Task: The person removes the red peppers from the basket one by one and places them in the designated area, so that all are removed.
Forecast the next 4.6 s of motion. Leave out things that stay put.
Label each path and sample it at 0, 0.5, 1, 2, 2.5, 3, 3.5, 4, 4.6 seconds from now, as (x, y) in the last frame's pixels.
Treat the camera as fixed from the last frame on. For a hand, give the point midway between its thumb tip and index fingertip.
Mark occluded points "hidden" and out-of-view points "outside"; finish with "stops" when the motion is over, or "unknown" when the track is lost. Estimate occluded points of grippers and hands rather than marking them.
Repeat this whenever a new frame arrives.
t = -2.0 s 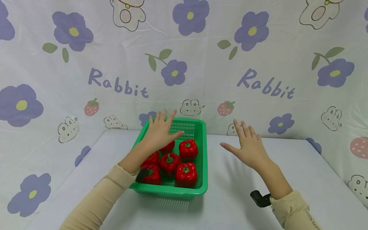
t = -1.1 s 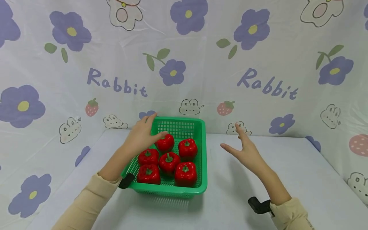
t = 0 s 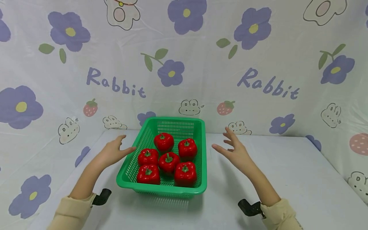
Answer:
right hand: (220, 134) (213, 133) (208, 132) (194, 132) (183, 135) (174, 139) (170, 143) (169, 146) (169, 149)

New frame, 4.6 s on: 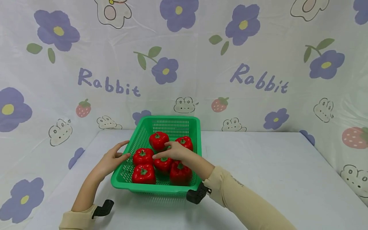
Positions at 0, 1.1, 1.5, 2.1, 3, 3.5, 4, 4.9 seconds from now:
red bell pepper: (163, 164) (162, 163) (162, 162) (163, 161) (163, 155) (162, 153) (172, 147) (207, 136)
right hand: (165, 147) (165, 152) (165, 154) (164, 153) (164, 145) (165, 143) (174, 137) (209, 128)

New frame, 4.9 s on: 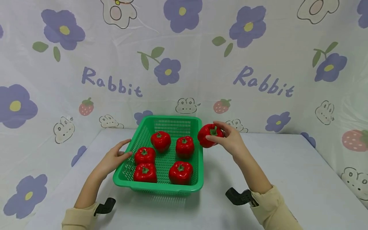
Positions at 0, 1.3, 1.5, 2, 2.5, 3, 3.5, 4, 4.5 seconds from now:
red bell pepper: (210, 135) (225, 152) (226, 153) stops
right hand: (212, 128) (224, 143) (224, 144) (226, 146) (227, 146) (227, 145) (227, 144) (226, 141) (224, 134)

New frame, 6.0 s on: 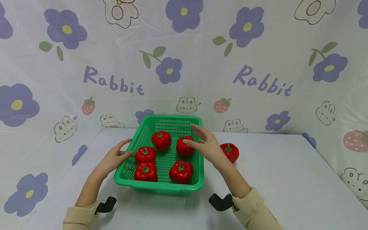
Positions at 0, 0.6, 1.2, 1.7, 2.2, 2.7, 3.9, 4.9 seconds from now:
red bell pepper: (146, 172) (146, 172) (146, 172) (146, 172) (146, 172) (145, 175) (142, 174) (138, 175)
right hand: (191, 131) (175, 136) (166, 144) (159, 154) (156, 162) (152, 165) (148, 165) (148, 166)

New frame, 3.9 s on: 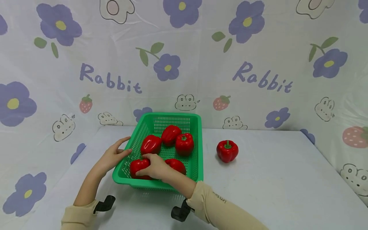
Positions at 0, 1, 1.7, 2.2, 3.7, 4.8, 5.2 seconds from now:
red bell pepper: (141, 169) (137, 170) (140, 161) (153, 149) (232, 132) (255, 154) (256, 155)
right hand: (147, 160) (147, 160) (152, 150) (165, 141) (238, 126) (258, 147) (258, 149)

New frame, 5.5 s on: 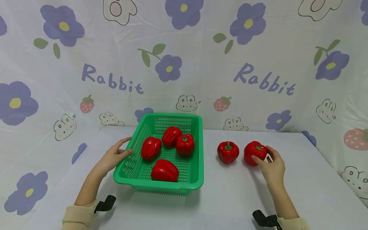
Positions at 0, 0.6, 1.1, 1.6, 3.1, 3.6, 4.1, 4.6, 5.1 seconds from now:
right hand: (257, 147) (256, 145) (256, 138) (243, 131) (181, 135) (170, 147) (166, 155) (165, 166) (165, 167)

